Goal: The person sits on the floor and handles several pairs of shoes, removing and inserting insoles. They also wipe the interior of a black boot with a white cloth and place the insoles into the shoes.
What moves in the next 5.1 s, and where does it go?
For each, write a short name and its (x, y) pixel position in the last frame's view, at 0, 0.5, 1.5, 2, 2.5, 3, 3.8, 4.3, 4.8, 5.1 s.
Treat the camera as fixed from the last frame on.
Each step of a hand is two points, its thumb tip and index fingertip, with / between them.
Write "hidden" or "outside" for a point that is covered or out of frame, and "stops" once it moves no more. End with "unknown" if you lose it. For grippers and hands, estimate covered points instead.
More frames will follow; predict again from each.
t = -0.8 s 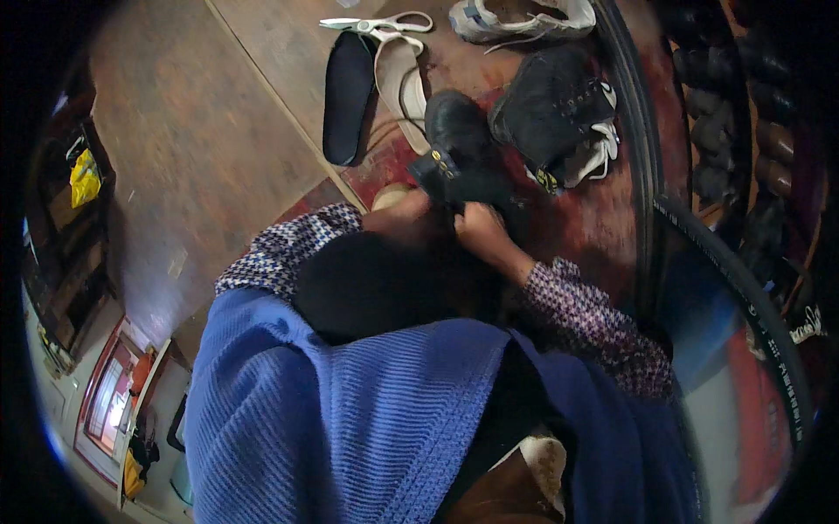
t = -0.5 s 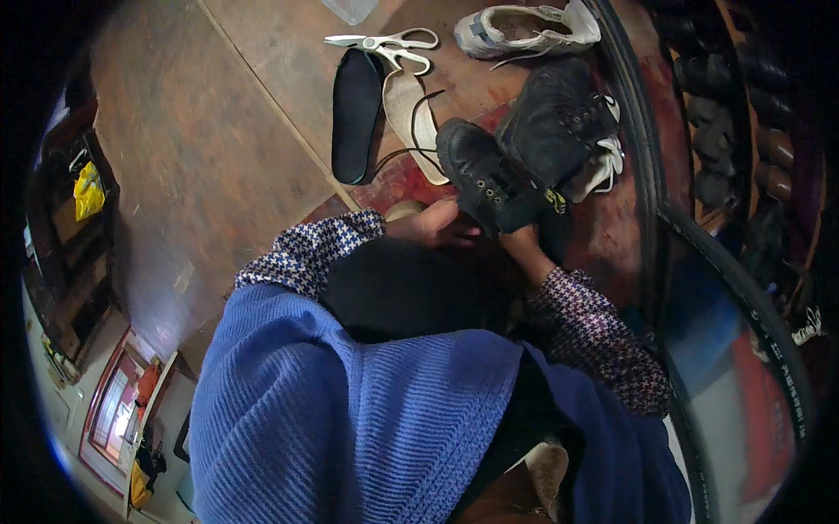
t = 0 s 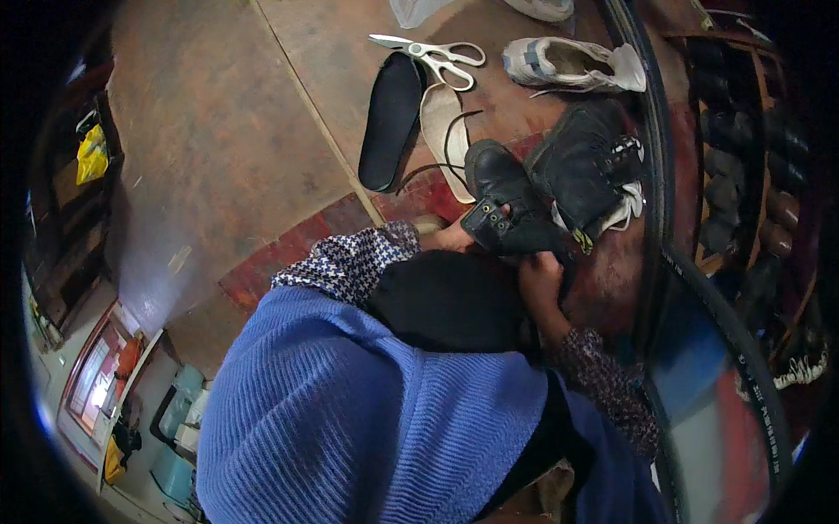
black lace-up boot: (511, 212) (508, 221) (481, 232) stops
worn beige insole: hidden (607, 205) (452, 124) (422, 115) (396, 106) (397, 101) (403, 85) (407, 89) stops
black insole: (391, 121) (391, 121) (357, 105) (362, 98) (366, 99) (368, 98) (382, 95) (389, 104) (393, 108) (395, 110)
left hand: (499, 215)/(510, 206) (466, 215)/(468, 203) (341, 110)/(338, 114) (343, 107)/(332, 109) (370, 111)/(368, 114) (394, 103)/(400, 102) (387, 135)/(412, 131) (385, 136)/(411, 130) (388, 136)/(411, 134) (420, 152)/(418, 135)
right hand: (521, 252)/(525, 241) (658, 274)/(655, 260) (462, 161)/(466, 159) (439, 150)/(442, 148) (415, 141)/(424, 143) (414, 135)/(425, 129) (420, 115)/(427, 114) (422, 119)/(427, 120) (419, 123)/(425, 122) (420, 127)/(430, 122)

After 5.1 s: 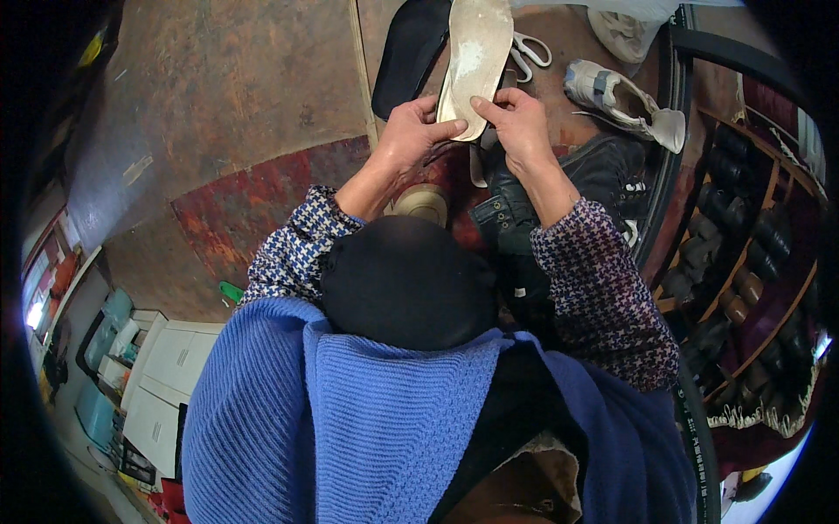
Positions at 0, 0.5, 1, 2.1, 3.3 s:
worn beige insole: (475, 63) (487, 68) (500, 69) (487, 71) (447, 100)
black insole: (455, 72) (457, 77) (531, 76) (524, 64) (482, 76)
left hand: (467, 124)/(464, 106) (467, 133)/(466, 114) (468, 127)/(476, 134) (468, 154)/(464, 135) (430, 48)/(390, 15)
right hand: (473, 100)/(480, 98) (481, 94)/(475, 93) (494, 88)/(488, 86) (478, 101)/(475, 100) (459, 142)/(451, 136)

